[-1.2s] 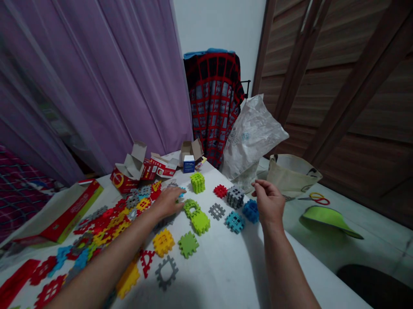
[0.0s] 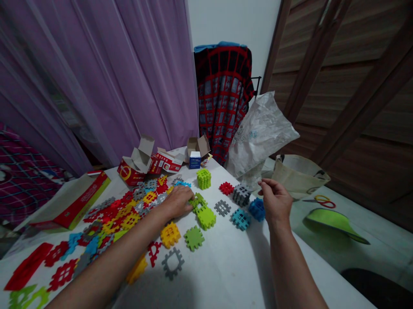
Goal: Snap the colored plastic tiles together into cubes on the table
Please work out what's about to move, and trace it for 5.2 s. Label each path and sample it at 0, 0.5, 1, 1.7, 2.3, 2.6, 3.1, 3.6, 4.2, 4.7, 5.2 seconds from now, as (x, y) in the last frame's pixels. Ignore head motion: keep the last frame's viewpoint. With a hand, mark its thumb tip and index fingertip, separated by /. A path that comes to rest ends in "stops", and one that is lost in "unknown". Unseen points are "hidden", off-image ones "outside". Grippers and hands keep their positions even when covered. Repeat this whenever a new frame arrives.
green openwork tile stack: (198, 203) (200, 204) (200, 206) (198, 205) (195, 196) (195, 195) stops
left hand: (190, 207)/(192, 201) (192, 212)/(198, 205) (190, 216)/(205, 194) (192, 213)/(202, 204) (189, 204)/(199, 195) (188, 203)/(201, 193) (192, 203)/(188, 181) (196, 200)/(190, 189) (196, 198)/(191, 189) (197, 198)/(192, 188) (187, 202)/(187, 193)

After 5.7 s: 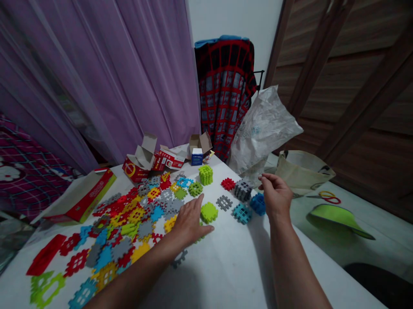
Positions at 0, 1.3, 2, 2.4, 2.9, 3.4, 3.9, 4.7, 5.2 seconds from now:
short lime tile stack: (208, 212) (209, 199) (218, 187) stops
flat green tile: (197, 232) (197, 232) (197, 232) (197, 232) (197, 232) (197, 232) (199, 230) (202, 200) (201, 203)
left hand: (211, 227)/(204, 197) (210, 208)/(203, 182) (219, 194)/(211, 175) (218, 195)/(214, 182) (214, 199)/(213, 184) (197, 225)/(200, 219) (200, 241)/(196, 214) (205, 207)/(198, 186) (197, 195)/(194, 189)
right hand: (261, 177)/(261, 175) (262, 177)/(261, 175) (261, 177)/(261, 175) (261, 176)/(261, 175) (263, 177)/(262, 175) (250, 180)/(249, 178) (252, 180)/(250, 178) (259, 179)/(258, 177) (259, 179)/(257, 177)

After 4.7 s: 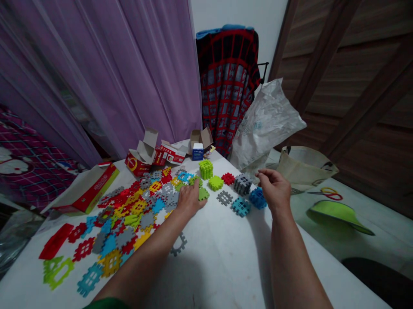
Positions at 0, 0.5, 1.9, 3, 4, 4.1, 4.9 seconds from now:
left hand: (205, 200)/(198, 180) (197, 189)/(194, 182) (196, 189)/(195, 174) (199, 186)/(205, 188) (191, 189)/(190, 178) stops

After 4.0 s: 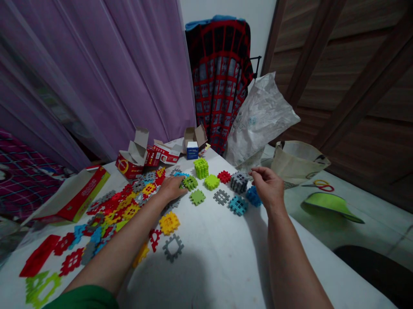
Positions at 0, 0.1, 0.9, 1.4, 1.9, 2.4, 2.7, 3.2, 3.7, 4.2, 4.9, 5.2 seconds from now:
left hand: (186, 190)/(185, 179) (186, 190)/(186, 178) (187, 189)/(186, 176) (187, 189)/(186, 176) (190, 190)/(184, 181) (189, 189)/(184, 178) (194, 185)/(198, 180) (208, 194)/(217, 190) (206, 196)/(215, 191) (202, 186)/(210, 184) (201, 191)/(204, 184) (201, 208)/(199, 215)

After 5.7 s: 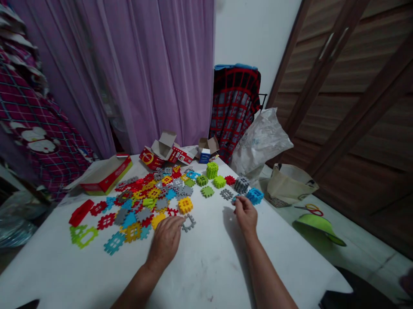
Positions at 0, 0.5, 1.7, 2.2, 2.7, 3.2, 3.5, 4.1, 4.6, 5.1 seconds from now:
yellow tile stack: (185, 205) (185, 205) (185, 205) (186, 204) (197, 200) stops
flat yellow tile: (158, 221) (158, 221) (158, 221) (158, 221) (158, 221) (158, 221) (158, 221) (158, 221) (157, 224) (168, 214)
left hand: (178, 227)/(186, 221) (170, 232)/(178, 227) (156, 226)/(161, 224) (157, 227)/(163, 223) (157, 227)/(163, 224) (158, 228)/(164, 224) (157, 228)/(164, 224) (135, 227)/(141, 221) stops
right hand: (237, 198)/(235, 197) (223, 212)/(220, 209) (184, 212)/(196, 196) (184, 212)/(195, 196) (194, 207)/(206, 194) (195, 205)/(207, 192) (198, 207)/(208, 195) (183, 217)/(182, 214) (161, 232)/(157, 221) (174, 210)/(172, 211)

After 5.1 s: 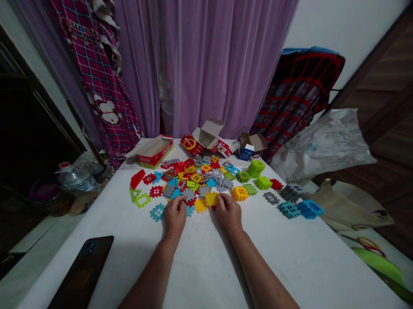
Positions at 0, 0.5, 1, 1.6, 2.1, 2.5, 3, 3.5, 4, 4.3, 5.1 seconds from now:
flat yellow tile: (211, 199) (219, 198) (219, 195) (220, 194) (220, 194) (220, 194) (220, 193) (219, 193) (219, 195) stops
flat yellow tile: (201, 205) (201, 205) (201, 205) (202, 205) (218, 195) (219, 194) (220, 193) (219, 192) (219, 194) stops
right hand: (218, 197)/(214, 197) (226, 195)/(223, 195) (220, 199)/(219, 203) (202, 211)/(209, 203) (217, 198)/(225, 197) (218, 198)/(226, 197) (220, 199)/(226, 196) (218, 200)/(223, 196) (219, 200)/(223, 197) (219, 200)/(222, 197) (247, 202)/(245, 202)

